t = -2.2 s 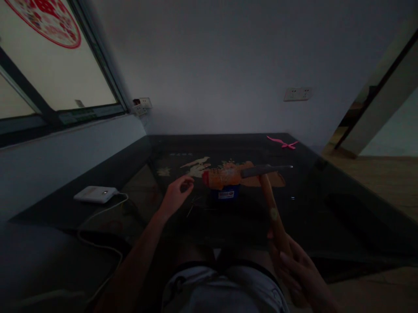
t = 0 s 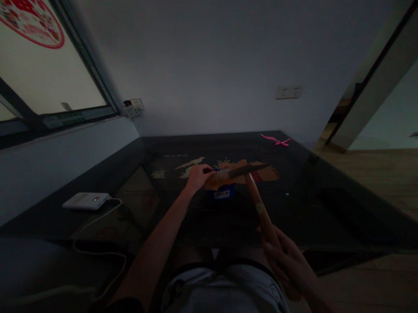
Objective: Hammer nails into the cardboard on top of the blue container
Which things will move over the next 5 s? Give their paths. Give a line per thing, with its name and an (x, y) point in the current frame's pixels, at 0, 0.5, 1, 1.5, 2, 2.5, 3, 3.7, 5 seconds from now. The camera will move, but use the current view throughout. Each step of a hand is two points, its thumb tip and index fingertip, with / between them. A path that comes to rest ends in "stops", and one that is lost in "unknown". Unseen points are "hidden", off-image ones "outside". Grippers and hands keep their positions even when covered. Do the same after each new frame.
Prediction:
wooden-handled hammer: (260, 209) (248, 196) (248, 196) (248, 196) (247, 196) (247, 197) (248, 197) (267, 196) (264, 194)
small metal nail: hidden hidden hidden hidden hidden hidden hidden (209, 205) (217, 166)
left hand: (214, 173)/(213, 172) (214, 173)/(213, 173) (214, 173)/(214, 173) (204, 171)/(203, 165) (210, 173)/(210, 174) (210, 172)/(210, 172) (210, 172)/(210, 173) (207, 206)/(208, 203) (217, 167)/(217, 167)
right hand: (265, 241)/(258, 229) (250, 213)/(245, 208) (249, 214)/(245, 209) (250, 214)/(245, 209) (249, 216)/(244, 210) (249, 216)/(244, 210) (249, 216)/(244, 210) (269, 222)/(260, 213) (266, 219)/(259, 210)

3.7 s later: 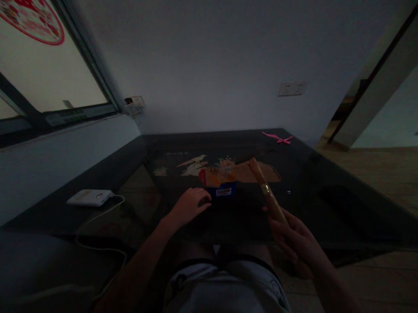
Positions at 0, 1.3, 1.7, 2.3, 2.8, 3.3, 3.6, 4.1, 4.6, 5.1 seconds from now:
wooden-handled hammer: (268, 194) (265, 192) (262, 190) (255, 170) (248, 165) (246, 171) (248, 167) (246, 175) stops
small metal nail: (210, 203) (219, 164) (217, 166) stops
left hand: (209, 203)/(209, 200) (219, 165)/(218, 165) (217, 167)/(218, 166) stops
right hand: (271, 219)/(262, 210) (267, 216)/(260, 208) (264, 215)/(258, 204) (262, 196)/(256, 186) (257, 192)/(252, 183) (257, 194)/(253, 188) (258, 192)/(253, 185) (255, 198)/(254, 194) stops

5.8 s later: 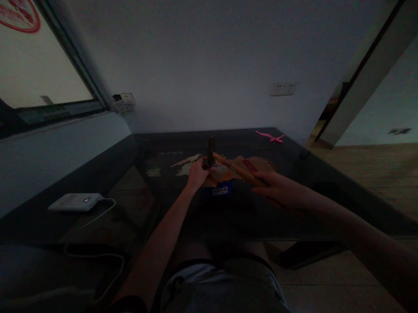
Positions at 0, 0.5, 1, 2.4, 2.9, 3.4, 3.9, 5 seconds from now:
wooden-handled hammer: (240, 172) (242, 170) (244, 169) (252, 178) (260, 192) (268, 201) (269, 202) (265, 187)
small metal nail: hidden hidden hidden hidden (184, 210) (184, 208) (180, 198) (215, 164)
left hand: (214, 169)/(211, 161) (214, 168)/(210, 161) (214, 168)/(210, 160) (213, 169)/(213, 161) (198, 167)/(195, 158) (182, 210)/(181, 211) (178, 201)/(181, 200) (214, 167)/(215, 165)
right hand: (252, 192)/(247, 187) (253, 193)/(248, 188) (253, 193)/(248, 185) (263, 204)/(256, 194) (267, 221)/(261, 210) (275, 236)/(270, 223) (275, 237)/(271, 223) (274, 220)/(267, 207)

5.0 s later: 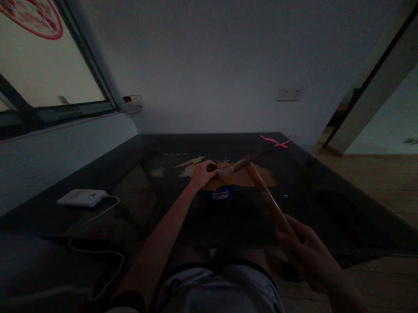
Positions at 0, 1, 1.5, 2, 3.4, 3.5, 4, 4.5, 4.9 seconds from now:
wooden-handled hammer: (266, 195) (249, 169) (249, 170) (246, 175) (250, 177) (251, 173) (247, 176) (247, 182) (247, 181)
right hand: (275, 229)/(268, 215) (259, 195)/(249, 179) (259, 196)/(252, 187) (257, 200)/(250, 191) (259, 202)/(257, 198) (261, 199)/(254, 191) (257, 202)/(253, 196) stops

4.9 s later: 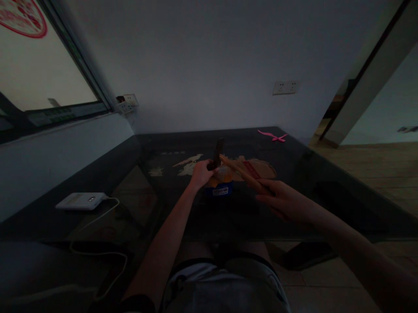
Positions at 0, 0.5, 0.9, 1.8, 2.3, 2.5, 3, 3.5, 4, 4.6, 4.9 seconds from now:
wooden-handled hammer: (246, 176) (247, 174) (247, 174) (271, 193) (271, 205) (268, 208) (271, 208) (266, 210) stops
small metal nail: hidden hidden hidden hidden hidden (194, 202) (193, 196) (195, 190) (213, 155) (223, 162) (223, 162)
left hand: (217, 169)/(216, 166) (217, 168)/(216, 165) (217, 169)/(216, 166) (203, 160)/(201, 153) (194, 204)/(194, 202) (194, 203)/(194, 203) (192, 195)/(192, 195) (192, 188)/(190, 181) (212, 156)/(212, 153) (223, 162)/(223, 161) (223, 164)/(223, 161)
right hand: (256, 197)/(254, 193) (255, 197)/(253, 193) (256, 197)/(254, 193) (282, 223)/(269, 213) (281, 244)/(269, 229) (278, 244)/(267, 231) (279, 243)/(270, 231) (274, 246)/(265, 233) stops

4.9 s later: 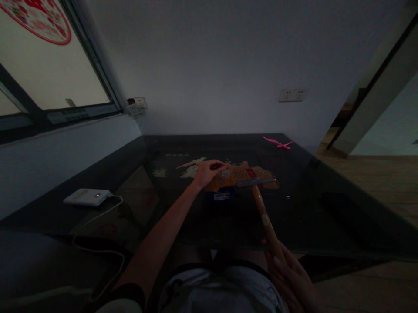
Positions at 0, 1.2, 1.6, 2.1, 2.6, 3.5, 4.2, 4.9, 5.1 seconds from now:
wooden-handled hammer: (264, 217) (256, 169) (255, 167) (253, 173) (250, 181) (251, 179) (251, 182) (249, 184) (251, 176)
right hand: (273, 254)/(263, 241) (265, 195)/(257, 181) (264, 193)/(255, 179) (262, 200)/(255, 188) (262, 205)/(256, 196) (260, 205)/(255, 195) (260, 207)/(255, 197) (258, 208)/(254, 201) (262, 205)/(256, 197)

